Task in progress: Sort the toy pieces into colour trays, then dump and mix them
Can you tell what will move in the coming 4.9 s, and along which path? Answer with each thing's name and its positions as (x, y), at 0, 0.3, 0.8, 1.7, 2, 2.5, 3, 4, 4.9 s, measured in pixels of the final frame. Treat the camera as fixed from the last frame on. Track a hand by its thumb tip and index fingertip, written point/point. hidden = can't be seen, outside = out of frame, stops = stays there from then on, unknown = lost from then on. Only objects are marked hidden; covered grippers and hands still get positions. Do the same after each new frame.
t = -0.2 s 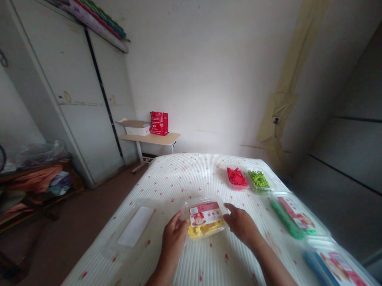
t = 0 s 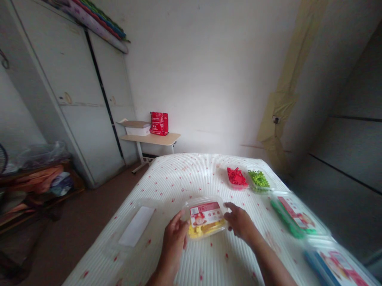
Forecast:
clear tray of yellow pieces: (206, 225) (207, 225) (206, 225) (206, 226) (207, 226) (208, 224) (213, 227) (216, 229) (217, 230)
clear lid with pink label: (206, 214) (207, 213) (207, 214) (207, 214) (207, 214) (208, 214) (213, 218) (216, 220) (216, 223)
left hand: (190, 219)/(185, 211) (191, 220)/(185, 211) (192, 221)/(185, 210) (191, 221)/(184, 211) (191, 221)/(185, 210) (198, 224)/(184, 209) (192, 219)/(189, 221) (201, 228)/(198, 220) (205, 210)/(202, 204)
right hand: (227, 215)/(222, 208) (226, 211)/(227, 215) (227, 215)/(228, 216) (226, 216)/(231, 217) (226, 216)/(231, 217) (226, 209)/(229, 214) (227, 206)/(229, 205) (229, 231)/(231, 232) (230, 232)/(233, 232)

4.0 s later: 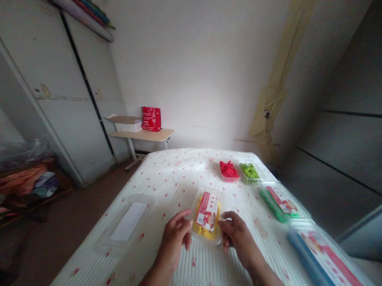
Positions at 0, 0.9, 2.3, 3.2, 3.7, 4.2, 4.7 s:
left hand: (193, 220)/(191, 212) (197, 202)/(195, 197) (200, 198)/(198, 191) stops
right hand: (220, 220)/(222, 221) (221, 221)/(224, 221) (216, 192)/(215, 195) (215, 190)/(213, 194) (216, 191)/(213, 194) (216, 193)/(208, 190) (215, 194)/(209, 191)

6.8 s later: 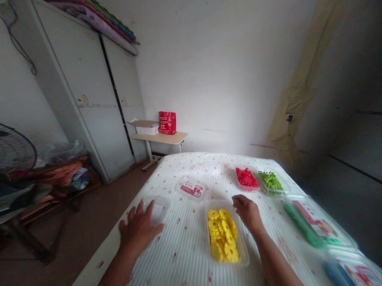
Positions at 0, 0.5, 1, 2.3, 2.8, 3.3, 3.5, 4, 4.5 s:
clear lid with brown and white label: (150, 218) (151, 220) (176, 226) (223, 230) stops
left hand: (161, 222)/(154, 202) (156, 230)/(150, 209) (166, 241)/(185, 211) (215, 201)/(217, 200) (216, 200)/(215, 204) (216, 201)/(213, 205) (213, 198)/(211, 204) (207, 229)/(202, 238) (207, 229)/(202, 241)
right hand: (235, 201)/(231, 201) (237, 202)/(234, 203) (228, 214)/(224, 186) (241, 241)/(247, 258) (233, 200)/(236, 209) (230, 201)/(232, 207) (231, 201)/(235, 210) (238, 230)/(243, 239) (238, 227)/(242, 240)

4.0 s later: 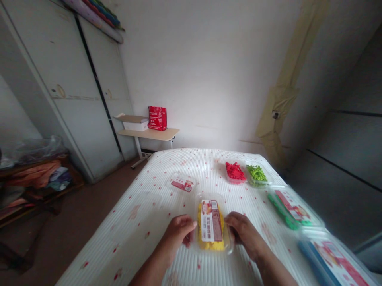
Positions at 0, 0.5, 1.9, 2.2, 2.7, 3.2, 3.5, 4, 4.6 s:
clear tray of yellow pieces: (211, 226) (211, 226) (211, 224) (211, 223) (211, 223) (212, 224) (212, 223) (246, 217) (263, 209)
clear lid with brown and white label: (211, 221) (211, 221) (211, 218) (211, 218) (211, 218) (212, 218) (212, 218) (246, 211) (264, 205)
left hand: (196, 222)/(192, 231) (196, 222)/(191, 233) (197, 237)/(192, 240) (194, 226)/(193, 216) (194, 227)/(192, 213) (197, 229)/(194, 212) (199, 228)/(196, 215) (246, 231)/(237, 211) (262, 222)/(252, 203)
right hand: (225, 219)/(229, 227) (225, 217)/(229, 229) (230, 234)/(232, 237) (230, 234)/(232, 238) (229, 233)/(232, 239) (227, 231)/(233, 239) (228, 230)/(235, 238) (273, 234)/(264, 234) (279, 242)/(274, 232)

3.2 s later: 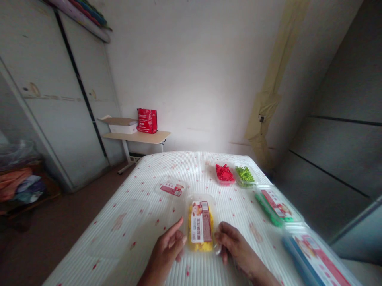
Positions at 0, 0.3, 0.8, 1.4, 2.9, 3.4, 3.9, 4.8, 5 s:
clear tray of yellow pieces: (201, 227) (201, 226) (233, 218) (250, 209) (254, 209) stops
clear lid with brown and white label: (201, 222) (201, 222) (234, 212) (251, 205) (256, 205) stops
plain clear lid: (121, 227) (121, 227) (121, 227) (121, 227) (116, 228) (120, 222) (135, 214) (193, 228) (193, 227)
clear tray of red pieces: (224, 174) (224, 174) (224, 174) (224, 174) hidden (210, 186) (192, 225) (193, 232) (193, 232)
left hand: (186, 234)/(183, 217) (187, 233)/(186, 219) (234, 232)/(226, 212) (249, 221)/(240, 203) (129, 243)/(118, 222) (123, 231)/(123, 217) (108, 227)/(142, 212) (178, 230)/(179, 217) (177, 228)/(177, 216)
right hand: (215, 233)/(222, 242) (217, 232)/(223, 240) (259, 232)/(251, 233) (264, 240)/(261, 231) unknown

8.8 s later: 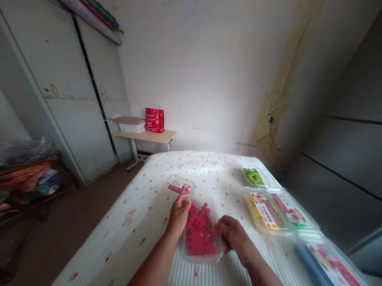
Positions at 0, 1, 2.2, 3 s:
clear lid with pink label: (180, 188) (180, 188) (191, 167) (201, 228)
plain clear lid: (202, 230) (171, 223) (147, 223) (146, 227)
left hand: (191, 202)/(191, 196) (162, 201)/(163, 197) (157, 197)/(157, 191) (183, 232)/(184, 216)
right hand: (217, 225)/(219, 231) (219, 218)/(222, 227) (204, 177)/(203, 177) (217, 251)/(217, 232)

